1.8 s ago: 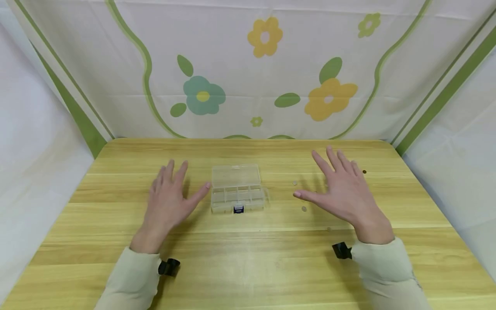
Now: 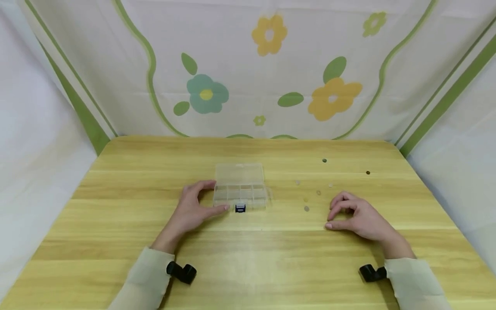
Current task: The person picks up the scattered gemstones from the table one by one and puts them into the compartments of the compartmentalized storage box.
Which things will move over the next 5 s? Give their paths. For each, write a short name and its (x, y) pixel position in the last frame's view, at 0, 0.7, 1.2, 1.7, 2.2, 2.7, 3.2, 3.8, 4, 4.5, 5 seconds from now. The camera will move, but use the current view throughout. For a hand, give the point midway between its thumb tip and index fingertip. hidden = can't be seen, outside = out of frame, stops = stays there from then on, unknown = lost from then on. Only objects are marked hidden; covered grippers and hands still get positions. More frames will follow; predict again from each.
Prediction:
pale translucent gemstone: hidden (327, 223) (323, 222) (320, 208) (304, 196) (280, 189) (263, 190) (258, 197) (258, 197) (258, 197) (257, 202)
right hand: (330, 225) (328, 225) (325, 223) (324, 210) (307, 197) (283, 190) (266, 193) (260, 199) stops

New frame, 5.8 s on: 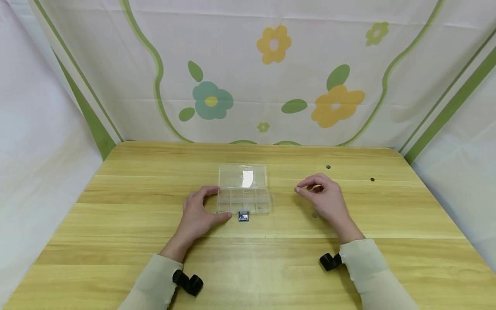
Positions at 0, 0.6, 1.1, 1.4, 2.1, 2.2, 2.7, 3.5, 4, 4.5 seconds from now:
gray-purple gemstone: (315, 214) (315, 214) (315, 214) (315, 214) (313, 210) (314, 209) (315, 203) (300, 193) (283, 189) (266, 189)
right hand: (298, 188) (316, 201) (314, 215) (315, 215) (315, 212) (315, 211) (317, 204) (301, 195) (284, 191) (267, 191)

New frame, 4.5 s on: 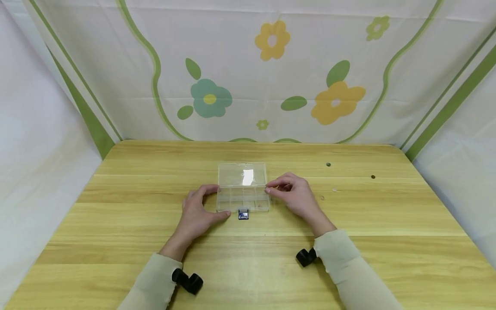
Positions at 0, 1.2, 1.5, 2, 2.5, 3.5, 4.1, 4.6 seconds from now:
right hand: (267, 190) (264, 192) (265, 191) (274, 189) (295, 184) (316, 194) (311, 203) (310, 203)

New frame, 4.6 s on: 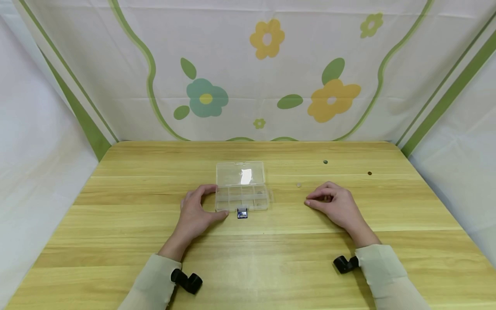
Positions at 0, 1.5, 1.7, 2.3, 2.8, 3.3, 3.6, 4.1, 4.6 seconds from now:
yellow gemstone: (306, 200) (304, 193) (300, 191) (287, 190) (266, 191) (253, 194) stops
right hand: (308, 201) (306, 194) (301, 192) (288, 191) (267, 192) (254, 196) stops

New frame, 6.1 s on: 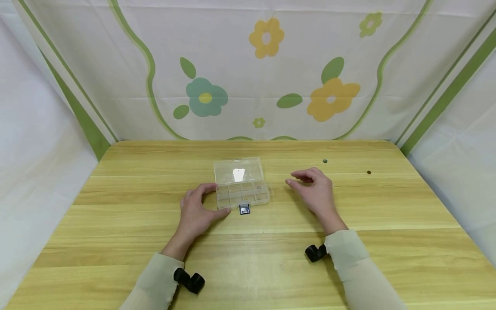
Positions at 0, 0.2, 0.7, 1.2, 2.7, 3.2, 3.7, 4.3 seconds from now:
pale blue-white gemstone: (299, 184) (299, 184) (299, 184) (299, 182) (297, 184) (297, 184) (293, 181) (275, 181)
right hand: (290, 178) (296, 178) (299, 183) (299, 185) (299, 185) (299, 185) (294, 182) (275, 184)

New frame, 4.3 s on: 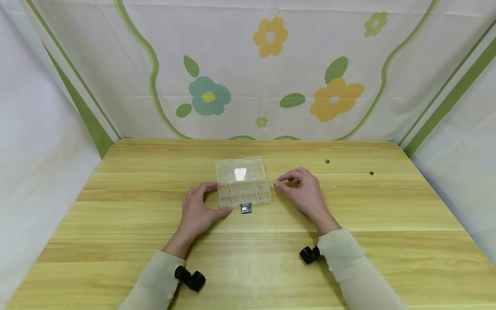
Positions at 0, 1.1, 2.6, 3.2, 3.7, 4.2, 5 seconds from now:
pale blue-white gemstone: (277, 181) (253, 185) (253, 185) hidden hidden hidden hidden
right hand: (277, 183) (253, 187) (254, 186) (270, 181) (295, 176) (326, 175) (337, 185)

